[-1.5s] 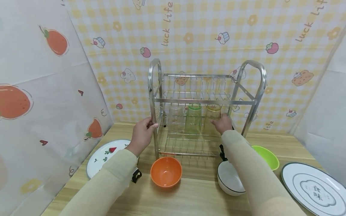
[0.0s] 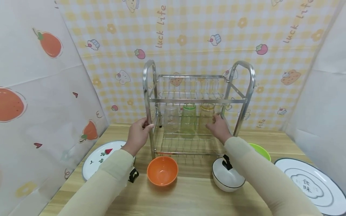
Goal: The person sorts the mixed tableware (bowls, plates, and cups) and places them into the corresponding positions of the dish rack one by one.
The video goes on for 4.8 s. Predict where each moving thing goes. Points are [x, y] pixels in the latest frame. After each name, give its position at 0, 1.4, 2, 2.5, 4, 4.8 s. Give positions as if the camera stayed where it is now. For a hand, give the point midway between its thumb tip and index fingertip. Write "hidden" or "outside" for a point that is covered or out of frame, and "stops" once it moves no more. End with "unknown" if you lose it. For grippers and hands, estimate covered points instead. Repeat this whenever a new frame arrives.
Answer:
orange bowl: [163, 172] [163, 172] [163, 172] [163, 172] [163, 174] [169, 176]
left hand: [151, 124] [144, 135] [145, 155] [147, 163] [148, 171] [154, 173]
right hand: [209, 120] [207, 145] [203, 159] [194, 168] [177, 179] [169, 194]

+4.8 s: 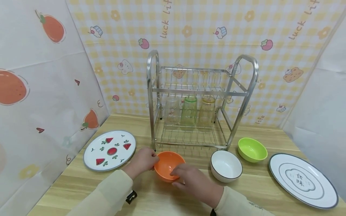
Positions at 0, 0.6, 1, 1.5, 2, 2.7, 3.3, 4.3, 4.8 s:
orange bowl: [169, 166] [171, 166] [171, 165] [171, 163] [172, 156] [170, 142] [171, 132] [169, 127] [166, 128]
left hand: [155, 163] [156, 163] [156, 161] [158, 156] [154, 143] [146, 125] [149, 118] [152, 118] [152, 119]
right hand: [169, 183] [170, 185] [170, 184] [171, 181] [172, 173] [170, 153] [171, 136] [168, 126] [166, 126]

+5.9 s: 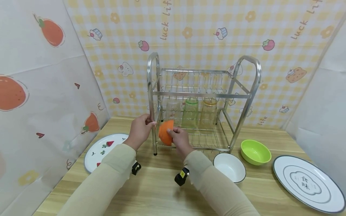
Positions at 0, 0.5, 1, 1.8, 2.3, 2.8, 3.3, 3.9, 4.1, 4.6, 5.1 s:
left hand: [153, 122] [153, 122] [153, 122] [153, 123] [153, 123] [153, 123] [149, 125] [156, 136] [162, 140] [179, 152] [192, 157]
right hand: [165, 131] [165, 131] [162, 133] [162, 136] [163, 140] [169, 150] [178, 157] [196, 159] [200, 158] [210, 158] [221, 157]

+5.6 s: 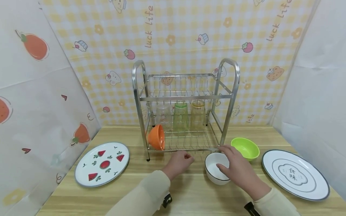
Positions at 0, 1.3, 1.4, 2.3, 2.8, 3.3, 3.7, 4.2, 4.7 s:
white bowl with dark rim: [220, 168] [220, 168] [220, 167] [216, 169] [206, 167] [191, 166] [183, 166] [175, 164] [173, 165]
left hand: [193, 161] [205, 166] [205, 167] [199, 165] [188, 163] [175, 164] [167, 164] [157, 160] [156, 161]
right hand: [217, 157] [224, 161] [225, 161] [228, 157] [227, 156] [221, 156] [215, 158] [202, 164] [186, 173]

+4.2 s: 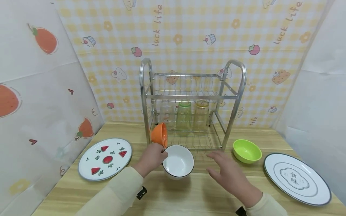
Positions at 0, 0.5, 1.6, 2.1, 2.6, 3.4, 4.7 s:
white bowl with dark rim: [178, 162] [177, 163] [181, 160] [182, 158] [183, 155] [185, 144] [181, 132]
left hand: [160, 158] [160, 158] [163, 157] [165, 154] [168, 148] [150, 135] [144, 125]
right hand: [205, 163] [188, 172] [176, 180] [176, 177] [177, 173] [185, 158] [180, 136]

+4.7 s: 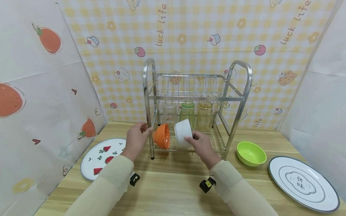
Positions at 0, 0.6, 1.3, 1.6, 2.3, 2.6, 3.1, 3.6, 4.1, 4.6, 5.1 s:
white bowl with dark rim: [184, 133] [181, 133] [177, 135] [176, 135] [176, 136] [177, 136] [176, 136] [177, 137] stops
right hand: [183, 138] [180, 135] [176, 134] [175, 135] [175, 135] [176, 135] [175, 137] [176, 137] [177, 138] [178, 138] [180, 138]

